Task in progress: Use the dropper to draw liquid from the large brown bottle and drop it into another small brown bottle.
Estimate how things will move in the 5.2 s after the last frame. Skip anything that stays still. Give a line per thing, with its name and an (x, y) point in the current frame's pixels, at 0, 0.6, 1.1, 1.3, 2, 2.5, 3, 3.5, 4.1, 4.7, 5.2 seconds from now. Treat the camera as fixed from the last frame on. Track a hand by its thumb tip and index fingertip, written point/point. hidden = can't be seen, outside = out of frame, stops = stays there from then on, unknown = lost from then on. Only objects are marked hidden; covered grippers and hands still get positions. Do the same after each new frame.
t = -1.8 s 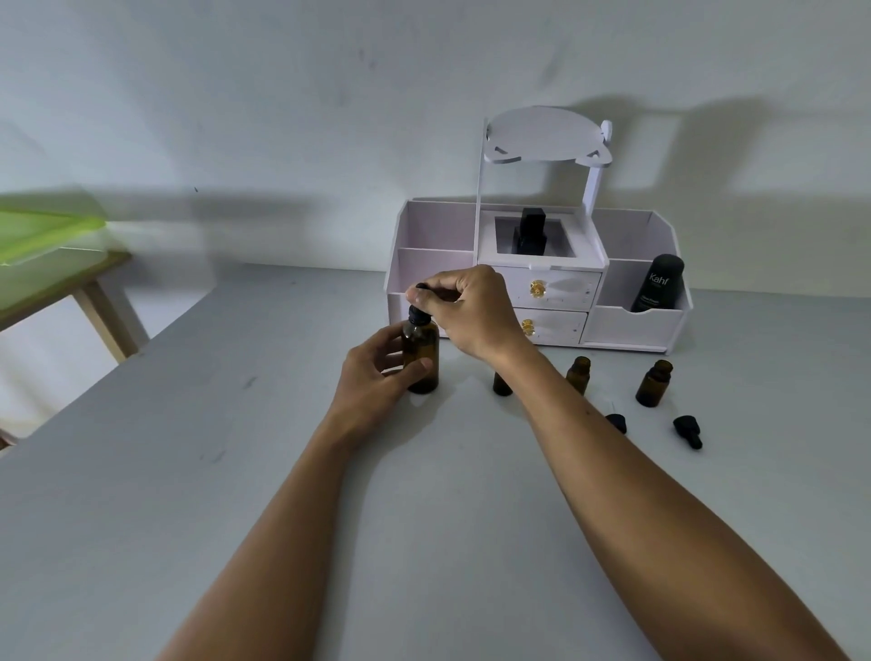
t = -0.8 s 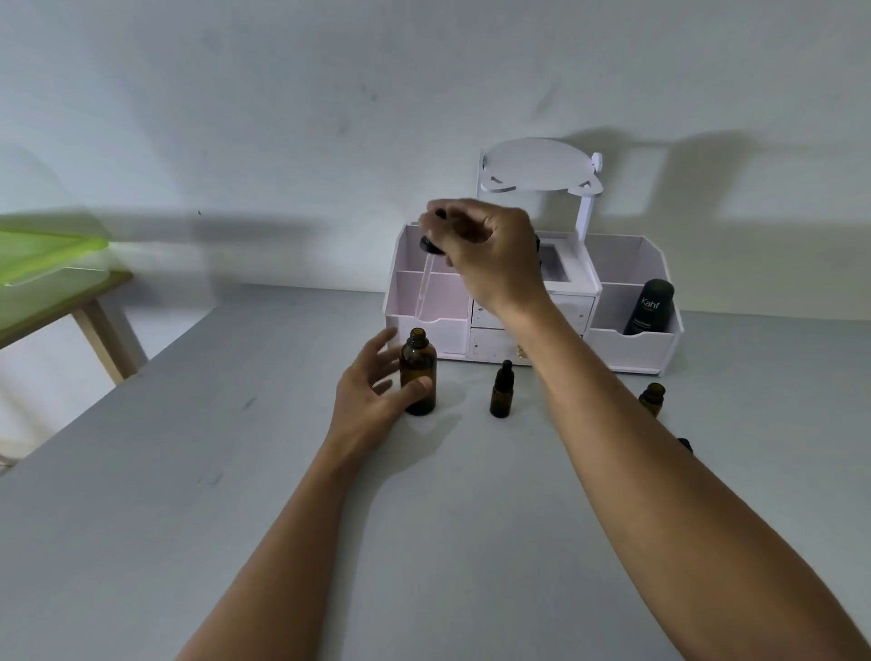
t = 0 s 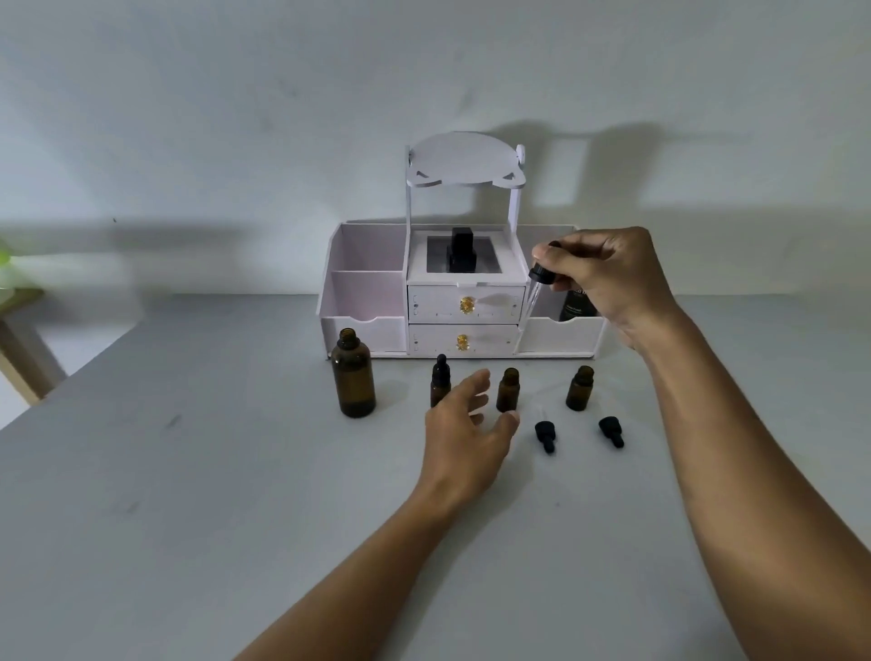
large black-capped glass dropper: (542, 274) (532, 301) (530, 307) (530, 309) (549, 272) (440, 243) (386, 267) (350, 329) (353, 339) (346, 311) (403, 213)
left hand: (516, 410)/(486, 363) (520, 399)/(499, 365) (512, 398)/(512, 373) (513, 398)/(511, 372) (525, 408)/(500, 364) (367, 361)/(356, 339) (360, 394)/(347, 346) (357, 390)/(351, 348) (359, 391)/(352, 349) (360, 395)/(352, 352) (345, 361)/(319, 321)
right hand: (539, 249)/(538, 243) (527, 279)/(527, 277) (524, 285)/(525, 282) (524, 285)/(527, 285) (546, 247)/(545, 246) (439, 219)/(439, 216) (385, 244)/(385, 243) (340, 307)/(340, 307) (343, 314)/(348, 319) (332, 292)/(338, 297) (401, 183)/(397, 186)

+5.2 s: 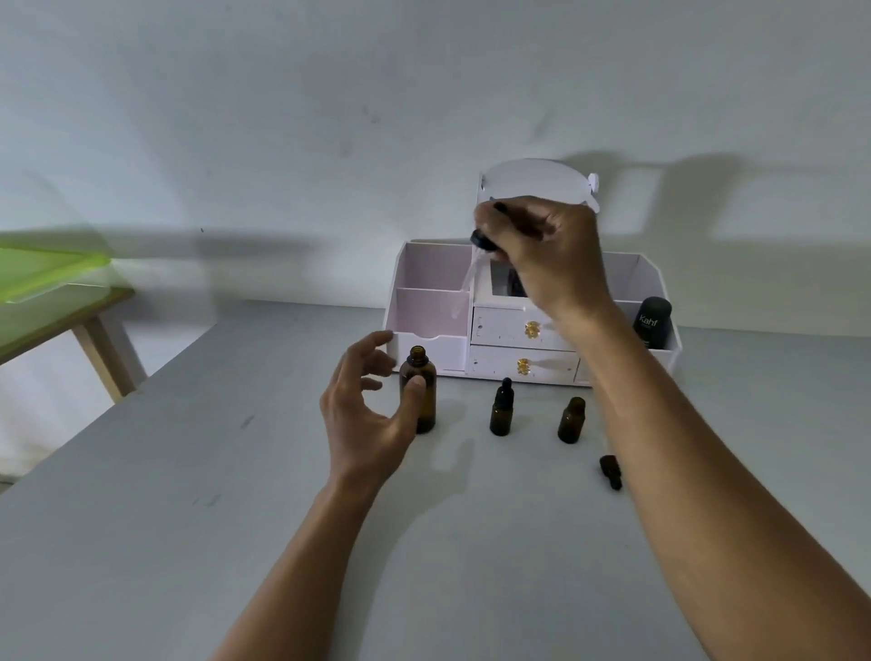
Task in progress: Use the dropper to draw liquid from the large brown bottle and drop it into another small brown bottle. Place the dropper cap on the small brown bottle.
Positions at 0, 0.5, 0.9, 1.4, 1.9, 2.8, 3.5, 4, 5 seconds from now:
large black-capped glass dropper: (483, 240) (608, 295) (606, 320) (596, 326) (594, 331) (610, 283) (467, 288) (431, 310) (414, 351)
left hand: (415, 378)/(392, 337) (565, 438)/(555, 393) (586, 426)/(563, 388) (575, 425)/(573, 396) (575, 425)/(574, 397) (570, 436)/(557, 397) (423, 401)/(404, 356) (425, 402)/(416, 365) (418, 368)/(399, 351)
right hand: (485, 212)/(480, 214) (603, 269)/(605, 268) (605, 297)/(602, 295) (592, 304)/(592, 303) (590, 307)/(591, 308) (612, 257)/(612, 258) (470, 271)/(470, 271) (430, 296)/(434, 278) (515, 337)/(510, 321)

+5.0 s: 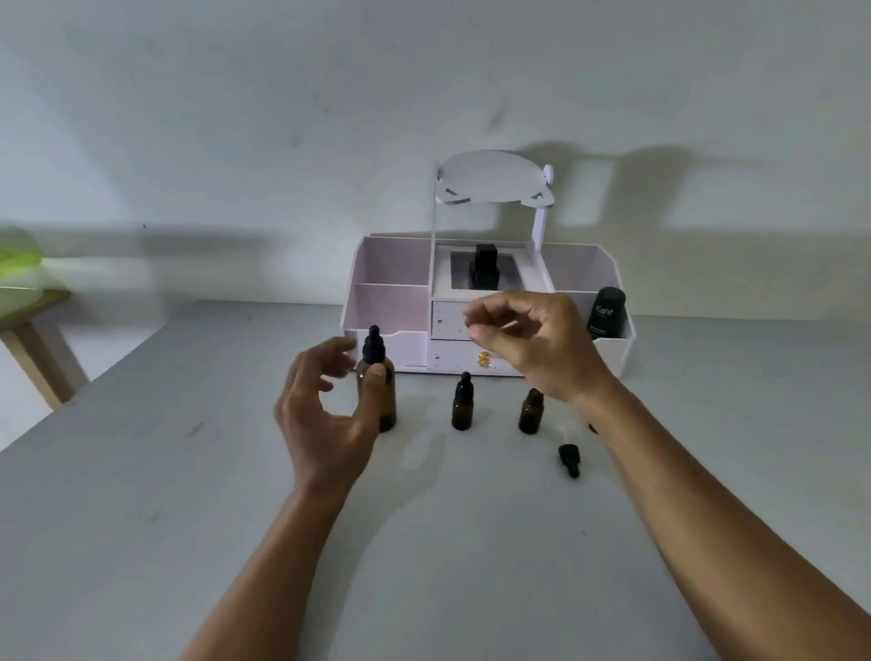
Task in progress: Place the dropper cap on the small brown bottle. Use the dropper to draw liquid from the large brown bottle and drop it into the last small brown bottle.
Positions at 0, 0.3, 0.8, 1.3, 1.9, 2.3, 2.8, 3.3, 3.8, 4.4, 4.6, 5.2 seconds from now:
small black dropper cap: (569, 455) (569, 455) (576, 446) (551, 356) (540, 390) stops
left hand: (374, 366)/(354, 349) (497, 410)/(498, 387) (532, 423)/(519, 376) (539, 419)/(534, 387) (536, 419)/(548, 399) (537, 416)/(546, 395) (536, 418)/(544, 394) (536, 416)/(542, 389) (534, 418)/(544, 396) (534, 417)/(542, 391) (538, 425)/(527, 379) (372, 359)/(364, 351)
right hand: (474, 330)/(468, 315) (567, 420)/(533, 402) (582, 454)/(554, 455) (551, 354)/(549, 340) (549, 384)/(543, 363) (547, 387)/(540, 367) (536, 390)/(544, 371) (543, 383)/(540, 364) (535, 387)/(544, 374) (537, 385)/(539, 369) (542, 377)/(544, 351) (413, 306)/(414, 289)

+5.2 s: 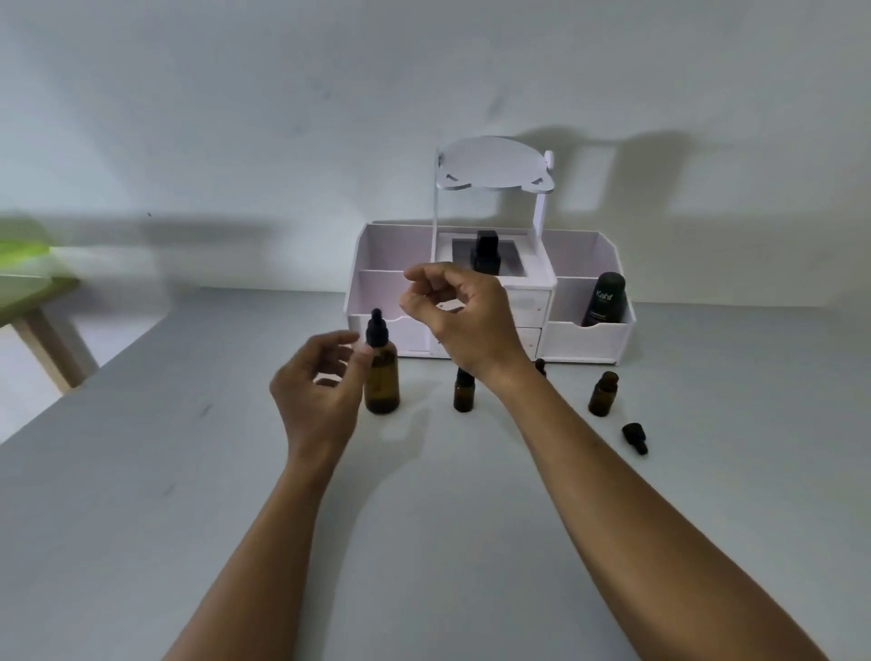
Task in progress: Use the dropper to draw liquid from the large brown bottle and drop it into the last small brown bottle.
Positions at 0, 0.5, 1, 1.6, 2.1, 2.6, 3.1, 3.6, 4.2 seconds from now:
large black-capped glass dropper: (377, 333) (370, 342) (373, 342) (371, 298) (437, 230) (638, 270) (646, 292) (634, 307) (632, 311)
left hand: (368, 346)/(360, 339) (383, 393)/(370, 353) (381, 391)/(373, 352) (379, 395)/(371, 355) (364, 360)/(331, 319) (592, 418)/(583, 375) (608, 400)/(580, 363) (606, 402)/(595, 372) (598, 402)/(601, 379)
right hand: (407, 294)/(408, 276) (362, 322)/(366, 315) (367, 320)/(369, 317) (365, 281)/(365, 280) (435, 206)/(430, 203) (628, 252)/(627, 248) (632, 276)/(633, 272) (622, 293)/(622, 287) (622, 297)/(626, 295)

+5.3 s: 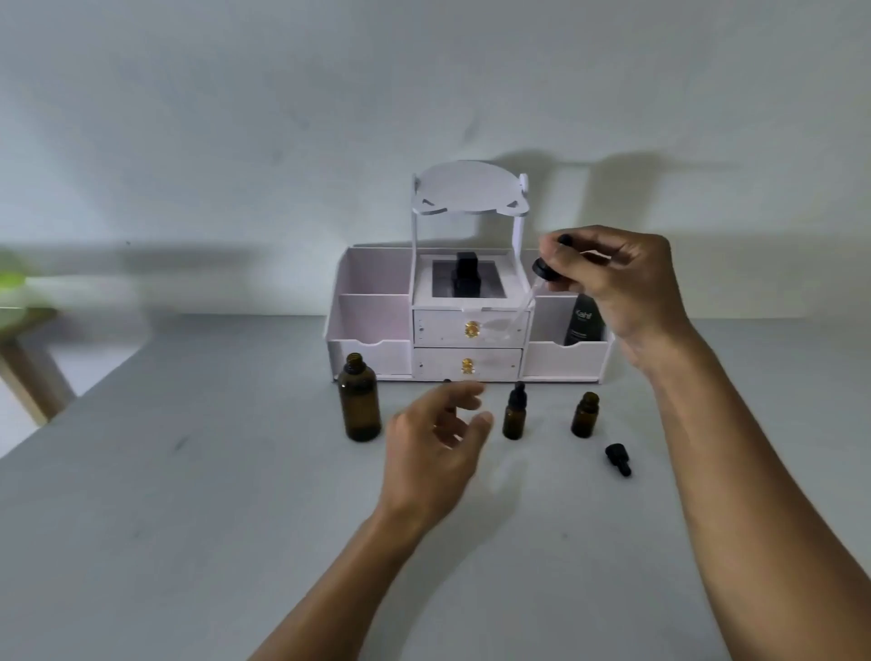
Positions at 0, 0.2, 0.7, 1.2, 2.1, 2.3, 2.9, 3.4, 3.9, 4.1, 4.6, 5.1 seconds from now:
large black-capped glass dropper: (547, 268) (477, 257) (394, 290) (354, 321) (351, 364) (351, 365) (369, 248) (566, 265) (619, 309) (612, 317) (609, 326) (606, 330)
left hand: (488, 411)/(484, 384) (366, 376)/(359, 355) (351, 418)/(344, 372) (352, 415)/(349, 374) (354, 415)/(349, 375) (353, 416)/(350, 376) (336, 392)/(307, 347) (535, 426)/(536, 390) (590, 421)/(563, 382) (591, 421)/(569, 385) (584, 421)/(585, 396) (584, 421)/(584, 394)
right hand: (545, 246)/(545, 240) (477, 234)/(479, 228) (393, 271)/(394, 266) (349, 307)/(347, 299) (344, 339)/(348, 339) (342, 340)/(346, 339) (361, 224)/(363, 214) (562, 244)/(562, 239) (608, 292)/(609, 290) (600, 302)/(603, 299) (599, 312)/(603, 310) (596, 313)/(599, 311)

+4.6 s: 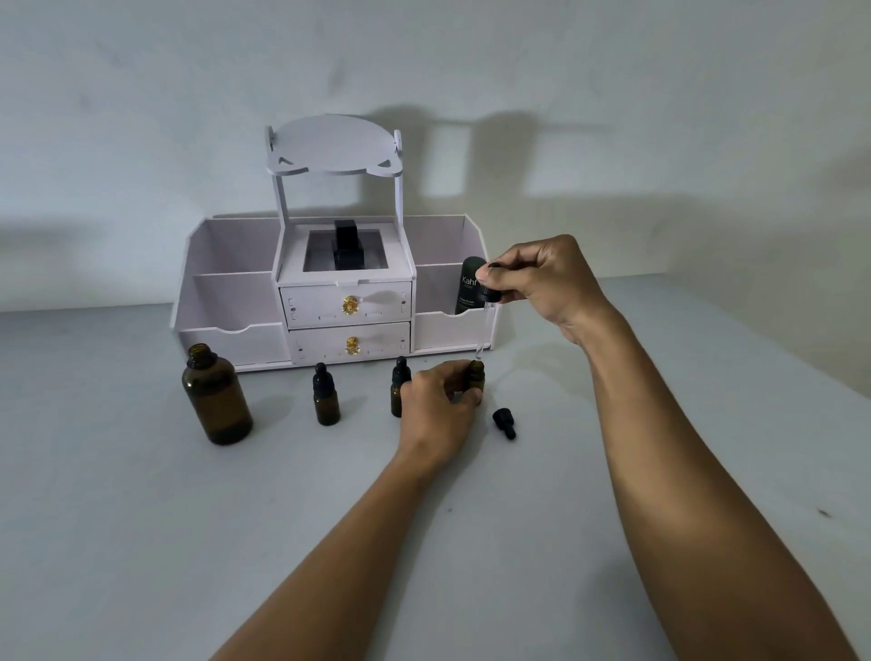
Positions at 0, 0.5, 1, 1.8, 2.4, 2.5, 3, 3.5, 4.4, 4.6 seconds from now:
large black-capped glass dropper: (490, 292) (488, 296) (493, 249) (237, 265) (193, 311) (192, 334) (202, 357) (190, 315) (470, 240) (492, 263)
left hand: (475, 390)/(476, 365) (475, 390)/(475, 364) (479, 412)/(464, 373) (219, 423)/(205, 367) (218, 418)/(211, 374) (217, 418)/(210, 375) (215, 418)/(211, 377) (218, 422)/(197, 366) (429, 425)/(425, 390) (473, 417)/(447, 369)
right hand: (479, 277)/(483, 275) (476, 279)/(480, 276) (486, 227)/(489, 217) (229, 242)/(237, 238) (184, 291)/(185, 285) (178, 315)/(184, 307) (184, 330)/(191, 334) (173, 289)/(180, 293) (462, 215)/(460, 213) (482, 243)/(480, 239)

